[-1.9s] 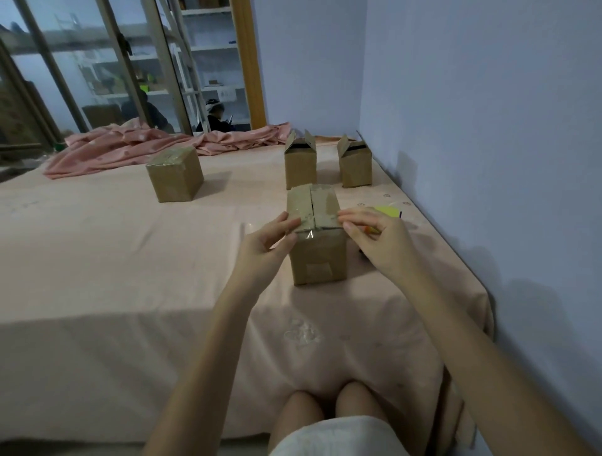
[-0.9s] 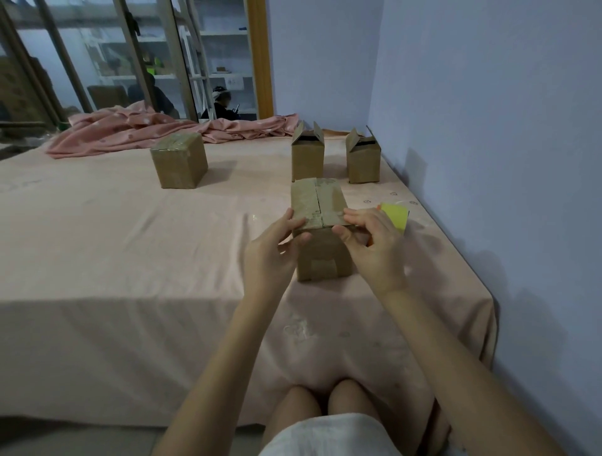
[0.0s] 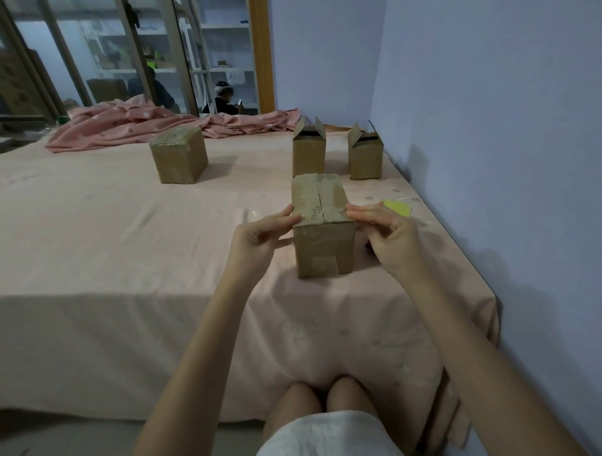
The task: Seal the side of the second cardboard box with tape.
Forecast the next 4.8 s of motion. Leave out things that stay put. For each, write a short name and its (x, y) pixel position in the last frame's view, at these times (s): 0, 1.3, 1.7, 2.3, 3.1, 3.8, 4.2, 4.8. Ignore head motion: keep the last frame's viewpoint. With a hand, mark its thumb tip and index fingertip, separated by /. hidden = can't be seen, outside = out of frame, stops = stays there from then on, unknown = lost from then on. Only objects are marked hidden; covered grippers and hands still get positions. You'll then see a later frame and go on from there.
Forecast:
small closed cardboard box: (322, 226) (315, 227) (315, 227) (290, 218) (342, 226) (320, 228) (321, 229) (333, 226)
left hand: (285, 230)/(290, 206) (265, 241)/(270, 212) (353, 279)/(325, 236) (243, 189)/(237, 193) (323, 185)/(307, 169) (315, 201)/(306, 173) (312, 199)/(312, 179) (337, 240)/(333, 200)
right hand: (361, 225)/(350, 208) (369, 208)/(354, 186) (335, 172)/(328, 185) (313, 272)/(318, 198) (345, 288)/(345, 258) (313, 249)/(323, 207) (316, 247)/(324, 210) (408, 249)/(423, 224)

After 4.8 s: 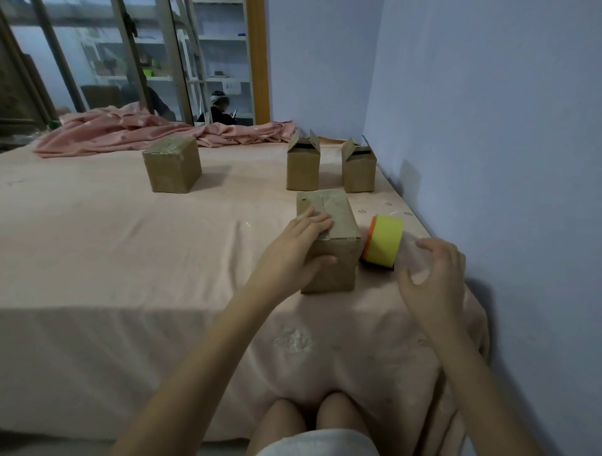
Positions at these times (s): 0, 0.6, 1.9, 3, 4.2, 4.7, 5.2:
blue and orange tape dispenser: (382, 242) (384, 242) (399, 190) (412, 188) (485, 208) (447, 174) (430, 179)
left hand: (332, 256)/(329, 216) (341, 232)/(338, 216) (345, 235)/(336, 206) (331, 196)/(363, 200) (270, 230)/(277, 254) (282, 213)/(283, 237) (295, 220)/(295, 243)
right hand: (403, 265)/(418, 241) (380, 268)/(380, 256) (457, 163)/(430, 157) (425, 160)/(427, 159) (511, 169)/(535, 181) (408, 158)/(457, 140) (397, 161)/(432, 146)

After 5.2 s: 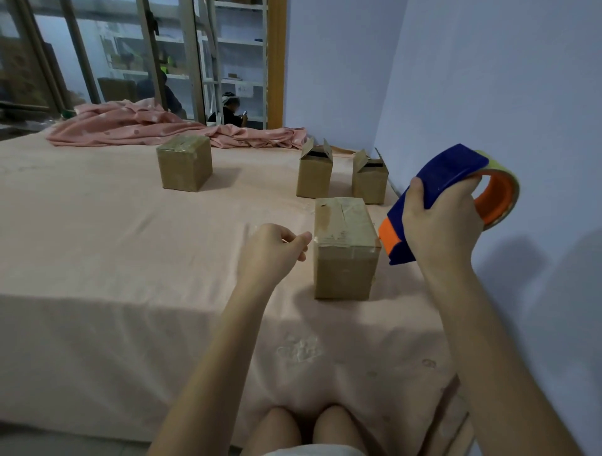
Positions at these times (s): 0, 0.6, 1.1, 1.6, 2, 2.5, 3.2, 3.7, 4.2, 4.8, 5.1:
small closed cardboard box: (345, 248) (345, 248) (345, 248) (342, 250) (342, 248) (342, 248) (336, 245) stops
blue and orange tape dispenser: (449, 197) (443, 199) (442, 198) (441, 201) (443, 202) (446, 208) (443, 239) (442, 221) (440, 219) (431, 211) (416, 222)
left hand: (306, 228)/(306, 251) (308, 234)/(311, 257) (309, 247)/(319, 275) (346, 293)/(311, 261) (368, 264)/(358, 226) (369, 251)/(366, 216) (360, 252)/(365, 219) (370, 271)/(367, 250) (356, 262)/(362, 227) (373, 252)/(367, 213) (363, 279)/(359, 243)
right hand: (414, 177)/(451, 165) (409, 177)/(440, 166) (407, 173)/(440, 161) (404, 176)/(433, 167) (409, 177)/(439, 166) (419, 177)/(447, 170) (448, 219)/(449, 221) (436, 195)/(442, 194) (418, 197)/(434, 191) (408, 208)/(421, 204) (399, 248)/(408, 235)

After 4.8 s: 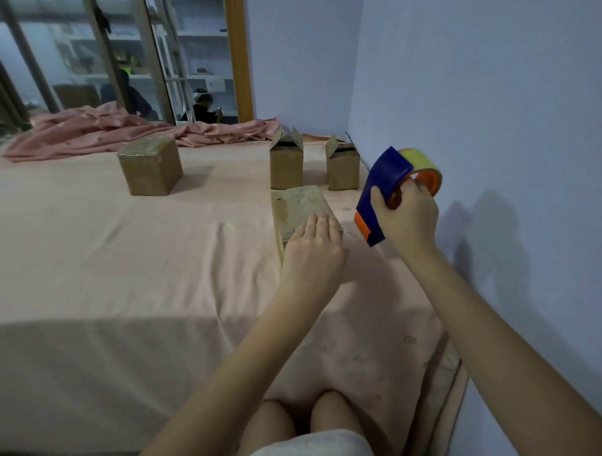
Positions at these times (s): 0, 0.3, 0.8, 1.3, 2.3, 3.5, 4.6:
small closed cardboard box: (305, 233) (305, 233) (306, 233) (308, 237) (308, 246) stops
blue and orange tape dispenser: (397, 190) (383, 202) (373, 243) (378, 245) stops
left hand: (343, 237)/(333, 199) (337, 265)/(330, 229) (335, 243)/(329, 208) (353, 240)/(333, 200) (272, 257)/(272, 232) (296, 252)/(279, 230) (290, 245)/(284, 236)
right hand: (375, 189)/(388, 184) (372, 230)/(378, 216) (391, 274)/(379, 259) (419, 229)/(402, 216) (339, 249)/(337, 223) (327, 244)/(335, 224) (326, 241)/(338, 223)

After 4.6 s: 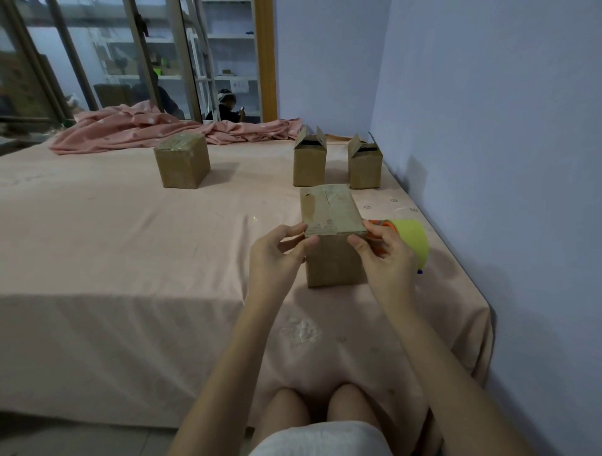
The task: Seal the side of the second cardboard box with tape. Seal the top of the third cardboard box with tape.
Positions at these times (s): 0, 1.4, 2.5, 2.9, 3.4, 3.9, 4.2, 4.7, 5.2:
small closed cardboard box: (333, 236) (256, 172) (244, 157) stops
blue and orange tape dispenser: (401, 244) (401, 244) (401, 244) (401, 244) (401, 244) (401, 244) (401, 244) (396, 248) (417, 222)
small cardboard box with loose flaps: (309, 160) (309, 160) (308, 154) (316, 136) (318, 108) (332, 161) (328, 221) (333, 237) (340, 245)
left hand: (315, 237)/(310, 228) (286, 192)/(228, 179) (260, 172)/(227, 161) (262, 139)/(217, 124) (296, 129)/(249, 120) (313, 150)/(306, 138) (313, 225)/(285, 187) (319, 225)/(287, 184) (312, 209)/(309, 215)
right hand: (350, 234)/(361, 218) (313, 220)/(315, 214) (291, 166)/(332, 151) (299, 139)/(344, 135) (322, 113)/(357, 88) (377, 176)/(376, 140) (374, 231)/(403, 205) (374, 272)/(407, 244) (403, 244)/(412, 234)

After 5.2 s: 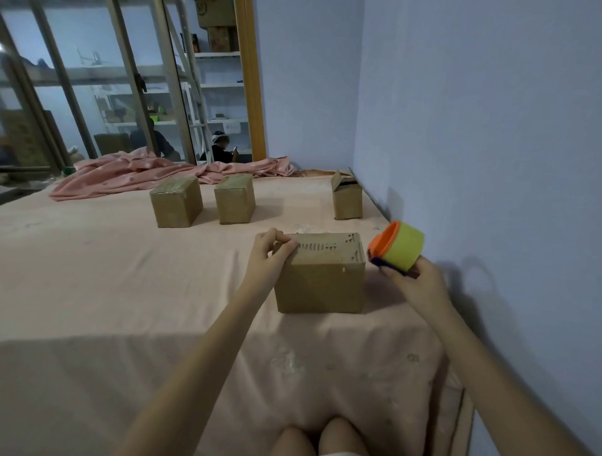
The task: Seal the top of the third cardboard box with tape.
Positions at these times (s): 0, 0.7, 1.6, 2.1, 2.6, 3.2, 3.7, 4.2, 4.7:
blue and orange tape dispenser: (396, 248) (411, 187) (377, 194) (369, 188) (361, 196) (362, 195) (368, 199) (367, 204) (367, 198)
left hand: (295, 242)/(291, 248) (311, 234)/(318, 234) (318, 201)/(334, 210) (310, 208)/(322, 210) (307, 217)/(317, 217) (311, 216)/(320, 215) (313, 215)/(319, 220) (312, 217)/(319, 220) (308, 219)/(314, 223)
right hand: (380, 270)/(387, 260) (431, 147)/(420, 148) (408, 165)/(401, 166) (361, 170)/(379, 167) (362, 175)/(374, 178) (366, 169)/(381, 176) (371, 174)/(384, 178) (374, 180)/(387, 194) (372, 170)/(382, 183)

